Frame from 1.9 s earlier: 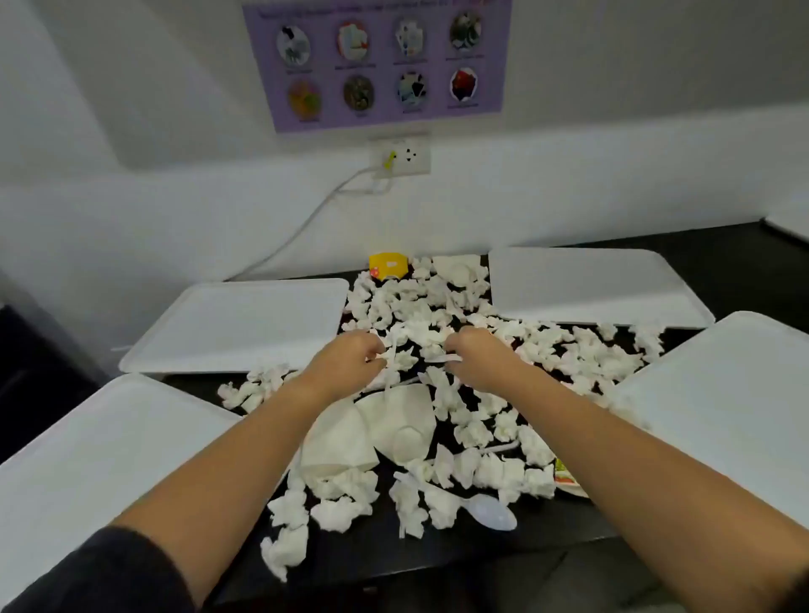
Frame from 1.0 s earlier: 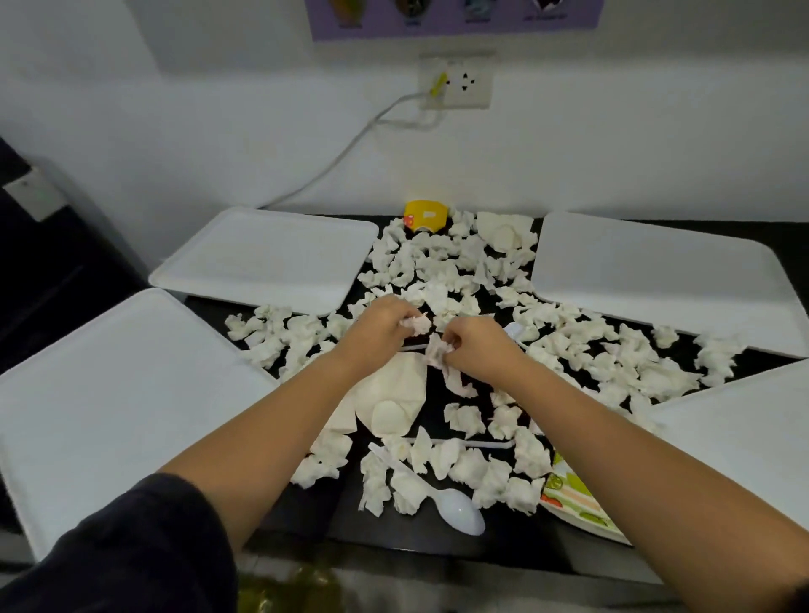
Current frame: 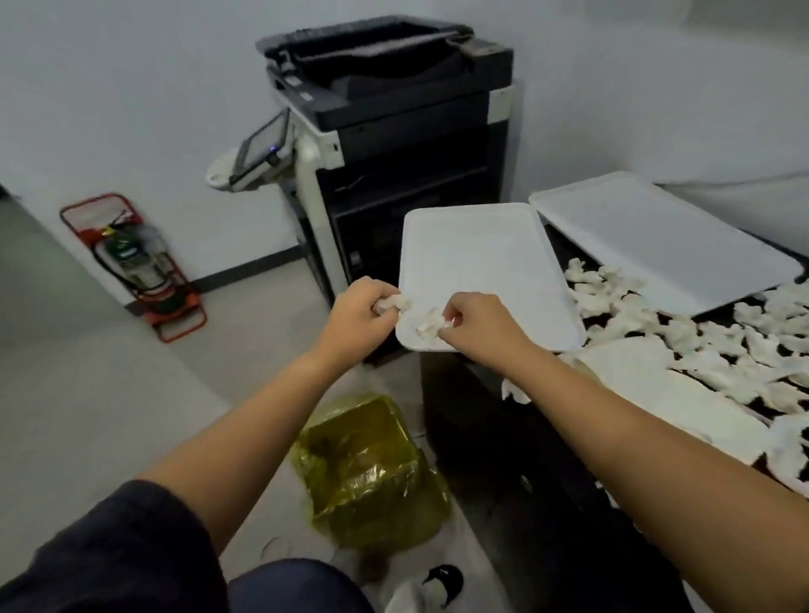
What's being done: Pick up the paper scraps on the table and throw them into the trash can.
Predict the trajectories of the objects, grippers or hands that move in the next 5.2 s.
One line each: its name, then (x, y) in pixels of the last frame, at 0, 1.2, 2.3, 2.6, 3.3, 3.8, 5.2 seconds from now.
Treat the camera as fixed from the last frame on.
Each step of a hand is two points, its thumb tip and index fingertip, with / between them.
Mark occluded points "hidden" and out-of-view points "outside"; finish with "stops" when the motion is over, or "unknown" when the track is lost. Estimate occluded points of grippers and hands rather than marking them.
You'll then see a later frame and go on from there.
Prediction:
crumpled white paper scrap: (514, 391) hidden (524, 390) (495, 384) (336, 421) (314, 421) hidden
crumpled white paper scrap: hidden hidden (547, 373) (533, 369) (362, 401) (350, 403) hidden
left hand: (392, 307)/(403, 303) (309, 389)/(313, 386) (536, 401)/(525, 375) (499, 397)/(497, 376) (338, 427)/(326, 414) (315, 412)/(300, 403) (468, 401)/(473, 390)
right hand: (444, 329)/(443, 322) (365, 374)/(361, 363) (559, 381)/(535, 359) (549, 374)/(533, 371) (365, 401)/(354, 396) (356, 398)/(353, 385) (508, 376)/(500, 358)

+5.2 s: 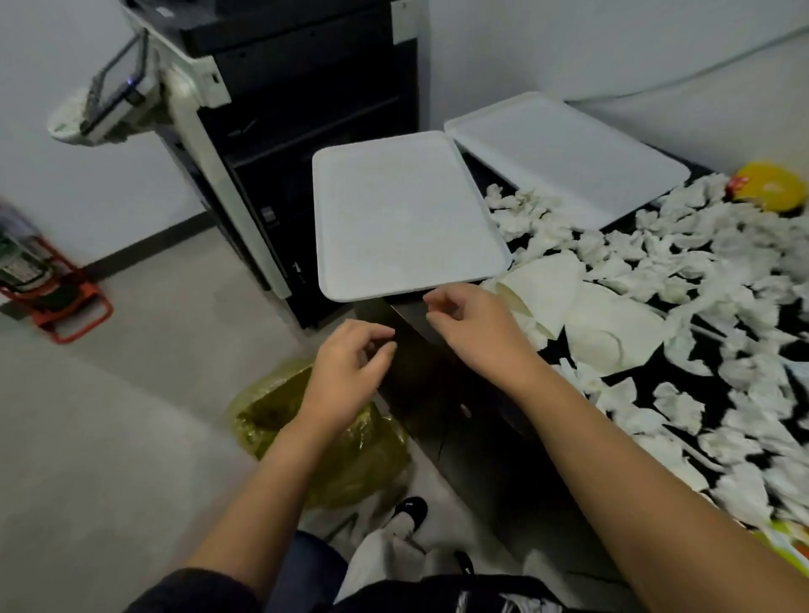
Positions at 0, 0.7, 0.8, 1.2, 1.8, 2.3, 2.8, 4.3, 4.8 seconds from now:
crumpled white paper scrap: hidden (500, 342) (492, 340) (434, 328) (291, 355) (221, 413) (243, 392) hidden hidden
crumpled white paper scrap: hidden (521, 335) (521, 339) (475, 303) (304, 326) (272, 371) (257, 364) hidden hidden
left hand: (393, 344)/(397, 332) (496, 345)/(491, 331) (487, 345)/(484, 334) (432, 336)/(429, 326) (285, 362)/(279, 357) (223, 415)/(207, 407) (237, 389)/(226, 383) (511, 352)/(522, 333) (524, 364)/(526, 348)
right hand: (428, 311)/(419, 294) (534, 331)/(522, 322) (532, 326)/(521, 320) (492, 296)/(480, 290) (312, 317)/(304, 315) (276, 362)/(275, 362) (283, 354)/(277, 354) (566, 346)/(558, 330) (528, 387)/(535, 373)

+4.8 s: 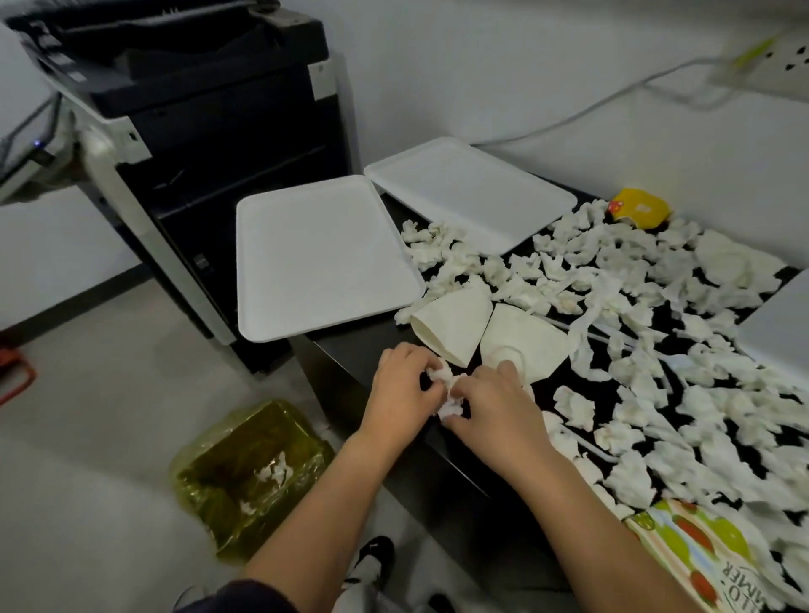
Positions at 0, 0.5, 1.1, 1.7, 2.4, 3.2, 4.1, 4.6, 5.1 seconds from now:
crumpled white paper scrap: (440, 375) (354, 372) (183, 430) hidden hidden hidden hidden hidden hidden
crumpled white paper scrap: (451, 402) (394, 368) (215, 403) (206, 428) hidden hidden hidden hidden hidden
white plastic spoon: (497, 452) (497, 452) (497, 452) (497, 452) (497, 452) (497, 452) (439, 419) (312, 348) (128, 374)
crumpled white paper scrap: hidden hidden hidden hidden hidden hidden (466, 433) (365, 386) (169, 389)
left hand: (441, 383)/(442, 367) (358, 384)/(358, 372) (187, 435)/(177, 423) (175, 442)/(162, 434) (169, 427)/(171, 417) (374, 408)/(383, 388) (421, 412)/(437, 408) (294, 374)/(309, 377) (135, 417)/(147, 415)
right hand: (440, 404)/(448, 390) (408, 362)/(401, 362) (217, 396)/(216, 393) (226, 406)/(216, 402) (212, 393)/(204, 387) (431, 385)/(421, 363) (456, 438)/(447, 418) (354, 393)/(351, 377) (162, 397)/(153, 385)

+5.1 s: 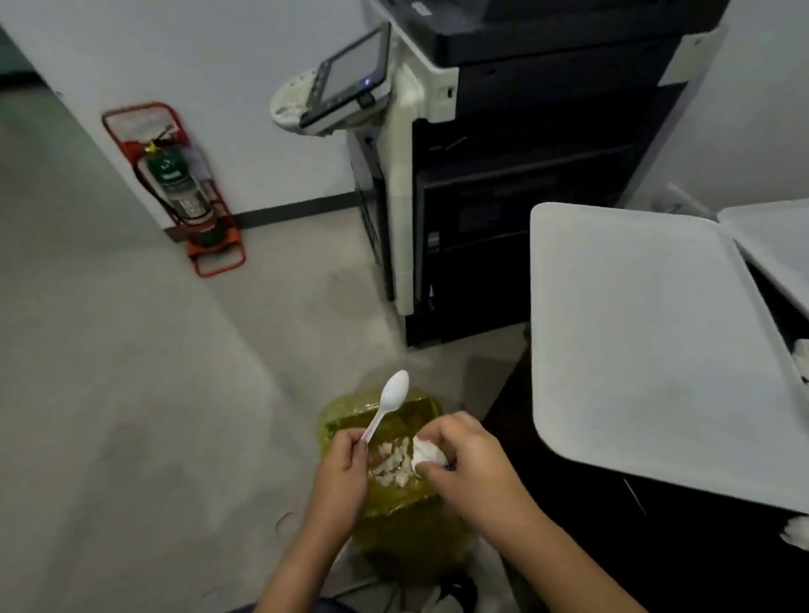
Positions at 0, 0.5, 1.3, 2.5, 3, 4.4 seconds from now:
white plastic spoon: (387, 403) (357, 436) (410, 458) hidden hidden hidden
crumpled white paper scrap: (429, 454) (406, 442) hidden hidden hidden hidden
crumpled white paper scrap: hidden hidden hidden outside outside (371, 427)
crumpled white paper scrap: hidden hidden hidden outside outside (402, 429)
left hand: (365, 437)/(377, 443) (342, 454)/(345, 449) (382, 403)/(385, 392) outside outside (364, 436)/(362, 420)
right hand: (416, 458)/(412, 437) (402, 437)/(409, 431) (411, 415)/(409, 398) outside outside (413, 432)/(415, 412)

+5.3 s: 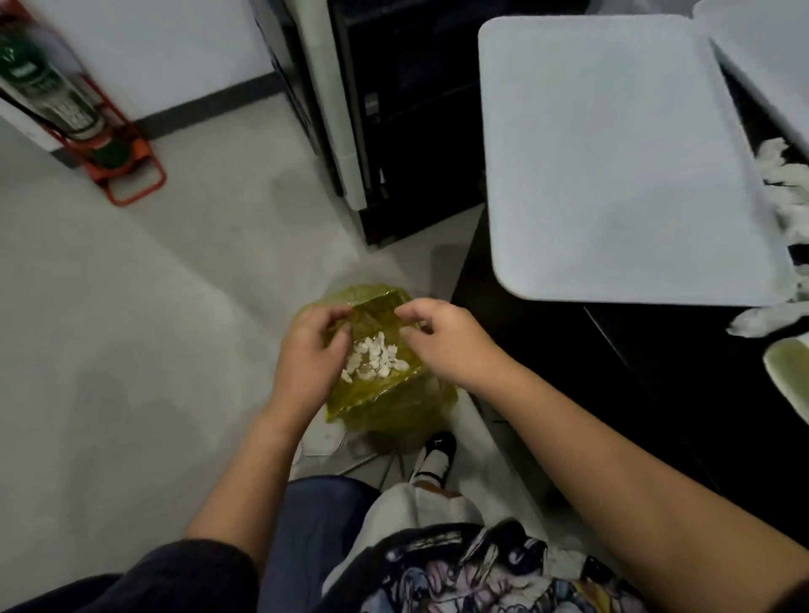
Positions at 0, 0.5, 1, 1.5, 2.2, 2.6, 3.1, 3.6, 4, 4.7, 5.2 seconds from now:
crumpled white paper scrap: hidden outside outside outside outside (592, 370) (303, 333) (305, 327) hidden hidden hidden
crumpled white paper scrap: hidden outside outside outside outside (675, 381) (379, 329) hidden hidden hidden hidden
left hand: (348, 323)/(354, 307) (587, 414)/(620, 403) outside outside outside (595, 379)/(618, 347) (313, 338)/(312, 315) (299, 320)/(298, 303) (313, 312)/(316, 299) (789, 398)/outside outside
right hand: (401, 324)/(391, 302) (721, 444)/(697, 393) outside outside outside (684, 384)/(679, 375) (388, 323)/(380, 320) (374, 314)/(368, 293) (384, 303)/(372, 285) outside outside

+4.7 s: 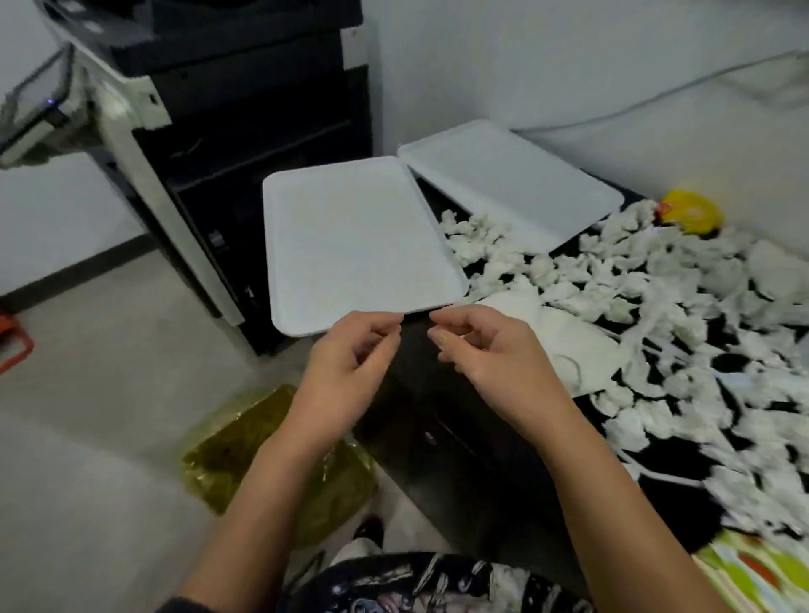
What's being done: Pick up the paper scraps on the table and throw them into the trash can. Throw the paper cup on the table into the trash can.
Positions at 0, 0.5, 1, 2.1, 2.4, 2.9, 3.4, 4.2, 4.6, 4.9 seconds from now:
crumpled white paper scrap: hidden (595, 463) (567, 455) (205, 443) (188, 473) (205, 448) hidden hidden hidden hidden
white plastic straw: (657, 475) (657, 475) (608, 471) (237, 401) (246, 421) (199, 411) hidden hidden hidden hidden
left hand: (398, 338)/(409, 316) (643, 502)/(636, 456) (568, 466)/(577, 463) (193, 438)/(171, 434) (173, 466)/(151, 466) (187, 438)/(170, 447) (175, 428)/(170, 429) (282, 355)/(283, 339) (479, 360)/(466, 325) (530, 363)/(489, 293)
right hand: (430, 330)/(424, 315) (674, 444)/(664, 429) (622, 472)/(605, 469) (260, 408)/(264, 405) (249, 422)/(254, 424) (246, 414)/(249, 411) (229, 394)/(227, 396) (352, 329)/(345, 318) (568, 351)/(564, 336) (543, 387)/(553, 337)

